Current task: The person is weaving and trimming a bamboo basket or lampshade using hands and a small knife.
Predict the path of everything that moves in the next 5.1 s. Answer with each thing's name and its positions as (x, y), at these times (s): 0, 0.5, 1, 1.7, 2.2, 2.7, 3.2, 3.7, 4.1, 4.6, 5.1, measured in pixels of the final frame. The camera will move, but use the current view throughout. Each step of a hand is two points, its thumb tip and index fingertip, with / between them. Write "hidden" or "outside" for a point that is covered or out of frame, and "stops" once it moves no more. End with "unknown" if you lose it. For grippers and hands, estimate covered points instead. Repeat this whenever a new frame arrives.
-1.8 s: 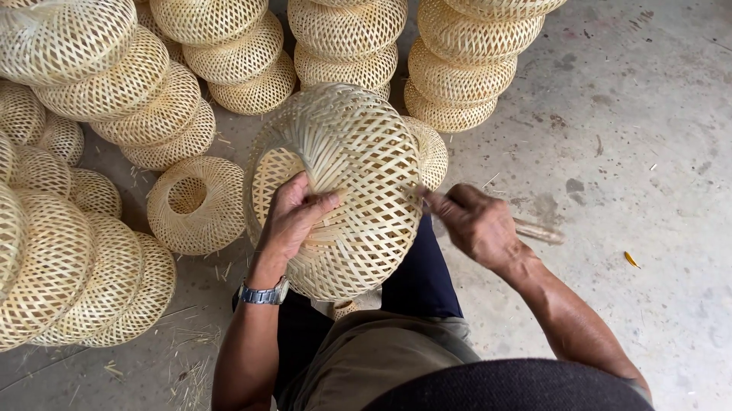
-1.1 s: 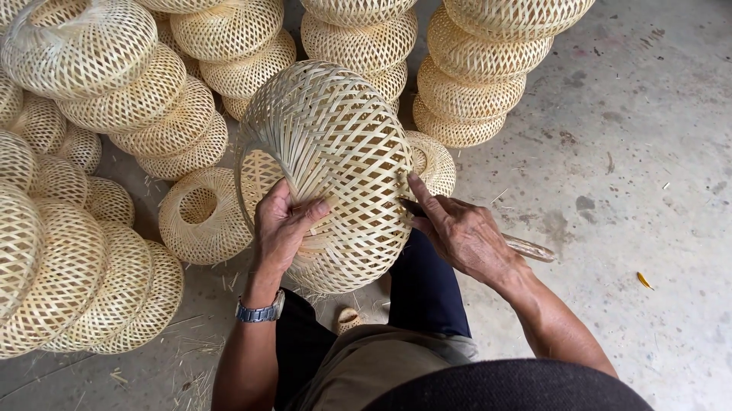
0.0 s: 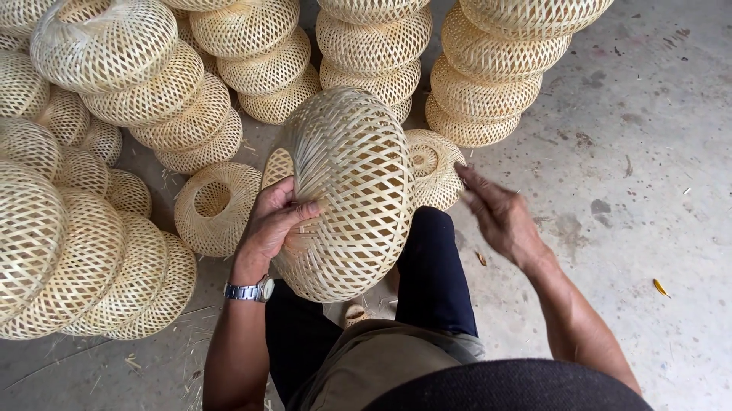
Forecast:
woven bamboo lampshade: (341, 194) (343, 190) (347, 207) (332, 181) (354, 196) (375, 198) (384, 208) (372, 202) (336, 176) (282, 203) (282, 232)
small wooden-handled knife: hidden (474, 238) (489, 227) (456, 215) (460, 219) (459, 226) (473, 230) (473, 226) (468, 222) (417, 275) (404, 276)
left hand: (319, 207)/(321, 185) (313, 205)/(315, 181) (316, 208)/(320, 187) (332, 218)/(328, 191) (314, 234)/(317, 207) (323, 229)/(332, 220) (343, 232)/(343, 201) (332, 236)/(331, 203) (320, 233)/(318, 203) (313, 251)/(304, 232) (296, 257)/(294, 247)
right hand: (462, 194)/(459, 164) (412, 237)/(409, 185) (429, 231)/(399, 215) (425, 211)/(426, 184) (412, 233)/(423, 185) (417, 258)/(413, 203) (436, 248)/(437, 208) (429, 237)/(429, 202) (421, 225)/(422, 190) (378, 246)/(386, 196) (361, 257)/(366, 212)

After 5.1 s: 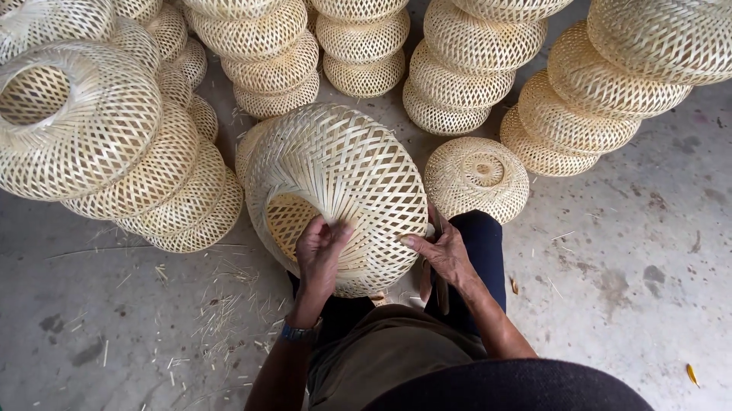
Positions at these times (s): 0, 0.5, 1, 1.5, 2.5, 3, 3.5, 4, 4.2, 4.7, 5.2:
woven bamboo lampshade: (337, 199) (349, 209) (347, 206) (358, 212) (343, 219) stops
small wooden-handled knife: (440, 274) (447, 215) (442, 212) (458, 217) (427, 229) (417, 232) (418, 232) (418, 226) stops
left hand: (346, 225)/(345, 215) (344, 249)/(340, 232) (342, 252)/(340, 236) (335, 234)/(329, 217) (305, 248)/(304, 227) (305, 247)/(306, 226) (308, 249)/(306, 227) (321, 252)/(303, 224) (325, 257)/(275, 220) (348, 265)/(327, 239) (376, 261)/(337, 227)
right hand: (406, 243)/(419, 203) (414, 239)/(411, 195) (408, 235)/(407, 198) (421, 244)/(423, 198) (397, 267)/(394, 211) (385, 264)/(385, 213) (390, 267)/(383, 217) (393, 263)/(379, 211) (394, 262)/(385, 219) (394, 259)/(387, 216) (390, 260)/(381, 203)

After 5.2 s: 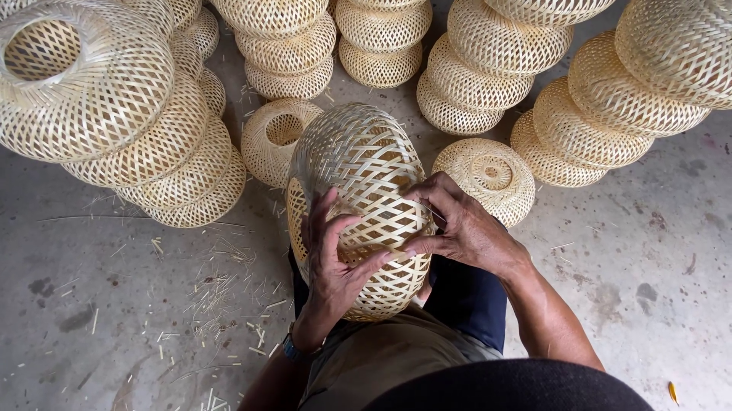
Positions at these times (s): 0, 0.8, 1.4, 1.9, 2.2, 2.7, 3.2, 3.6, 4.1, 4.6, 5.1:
woven bamboo lampshade: (360, 210) (363, 211) (365, 217) (347, 191) (334, 180) (332, 190) (330, 189) (336, 179) (340, 188) (332, 183) (326, 189)
small wooden-handled knife: (439, 220) (439, 220) (444, 228) (450, 227) (444, 226) (452, 222) (461, 219) (435, 237) (434, 238) (431, 229) (426, 233)
left hand: (391, 255)/(355, 217) (389, 248)/(363, 216) (309, 221)/(302, 197) (334, 235)/(331, 225) (334, 238)/(329, 226) (327, 240)/(322, 228) (330, 242)/(325, 224) (313, 226)/(308, 212) (309, 214)/(307, 200) (314, 223)/(307, 208) (317, 226)/(308, 211)
right hand: (406, 257)/(402, 198) (406, 253)/(405, 203) (413, 259)/(413, 212) (406, 251)/(414, 203) (399, 242)/(418, 210) (417, 218)/(415, 202) (413, 230)/(410, 203) (398, 254)/(411, 200) (396, 253)/(405, 216) (393, 245)/(405, 208) (389, 242)/(401, 212)

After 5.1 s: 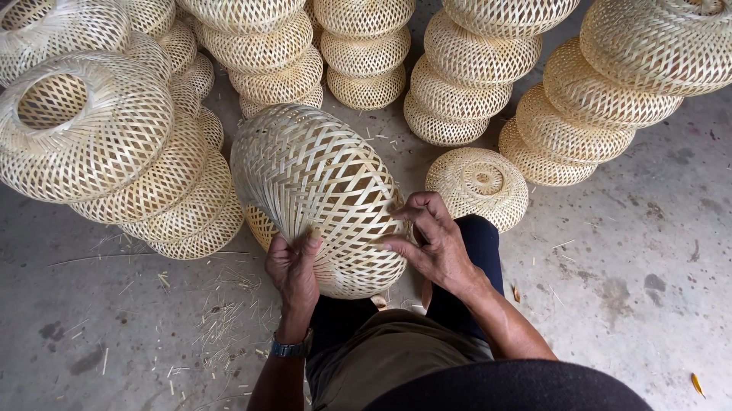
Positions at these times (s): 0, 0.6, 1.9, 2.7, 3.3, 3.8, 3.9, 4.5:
woven bamboo lampshade: (320, 201) (317, 197) (324, 191) (327, 215) (317, 196) (327, 206) (331, 209) (335, 215)
small wooden-handled knife: (420, 236) (426, 230) (433, 230) (427, 243) (421, 236) (427, 234) (425, 232) (444, 228)
right hand: (385, 248)/(394, 218) (386, 239)/(384, 224) (397, 240)/(407, 200) (391, 260)/(396, 222) (386, 254)/(391, 218) (394, 254)/(395, 217) (392, 260)/(387, 218) (388, 268)/(374, 220)

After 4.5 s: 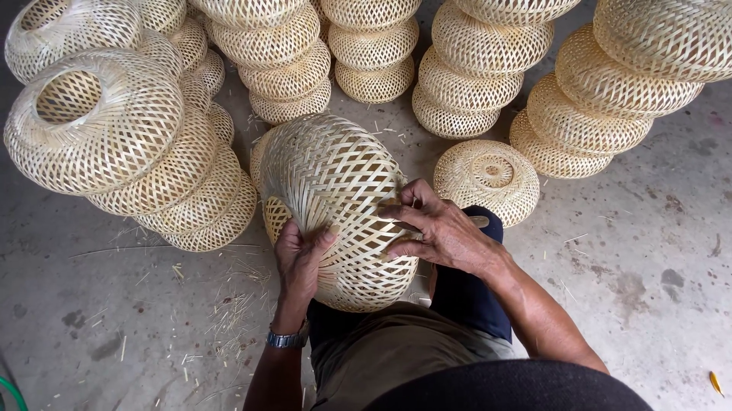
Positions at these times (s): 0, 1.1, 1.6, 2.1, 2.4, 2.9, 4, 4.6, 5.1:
woven bamboo lampshade: (339, 211) (339, 208) (342, 214) (346, 217) (342, 218) (346, 218) (303, 188) (288, 184) (303, 192)
small wooden-handled knife: (446, 223) (446, 225) (446, 223) (432, 228) (424, 229) (427, 239) (473, 255) (461, 252) (465, 244)
left hand: (330, 233)/(320, 214) (338, 237)/(329, 209) (329, 242)/(318, 216) (319, 251)/(310, 217) (313, 254)/(305, 220) (323, 254)/(313, 220) (346, 241)/(323, 215) (352, 243)/(325, 220) (358, 242)/(336, 221)
right hand: (390, 263)/(376, 216) (385, 264)/(373, 224) (412, 245)/(410, 203) (400, 268)/(395, 212) (394, 271)/(388, 220) (395, 274)/(389, 229) (409, 239)/(417, 197) (391, 238)/(397, 184) (407, 214)/(403, 187)

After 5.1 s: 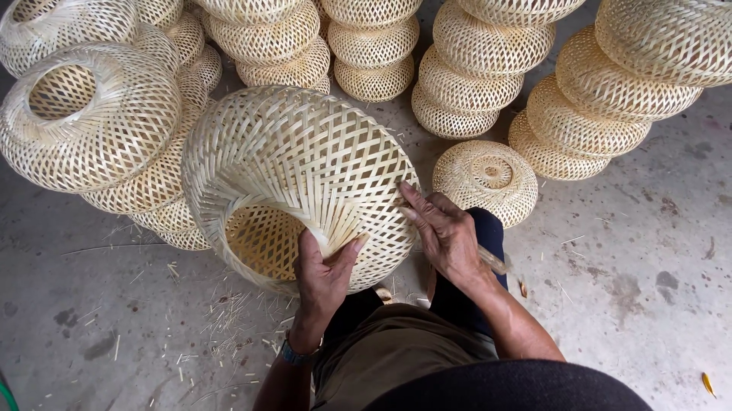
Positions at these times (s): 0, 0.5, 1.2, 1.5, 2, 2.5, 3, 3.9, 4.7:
woven bamboo lampshade: (301, 191) (288, 189) (291, 179) (296, 180) (299, 186) (313, 197) (320, 207) stops
small wooden-handled knife: (463, 243) (458, 241) (450, 237) (415, 221) (413, 228) (433, 227) (424, 225) (430, 222) (439, 217)
left hand: (356, 241)/(334, 221) (337, 228)/(313, 209) (342, 227)/(317, 203) (345, 230)/(319, 206) (347, 236)/(324, 212) (331, 238)/(312, 213) (328, 241)/(310, 218) (335, 233)/(321, 211) (340, 236)/(325, 210)
right hand: (405, 213)/(402, 186) (423, 202)/(424, 168) (382, 228)/(387, 171) (378, 231)/(381, 191) (378, 232)/(381, 202) (395, 235)/(404, 201) (387, 236)/(396, 204) (375, 249)/(367, 218) (379, 249)/(376, 217)

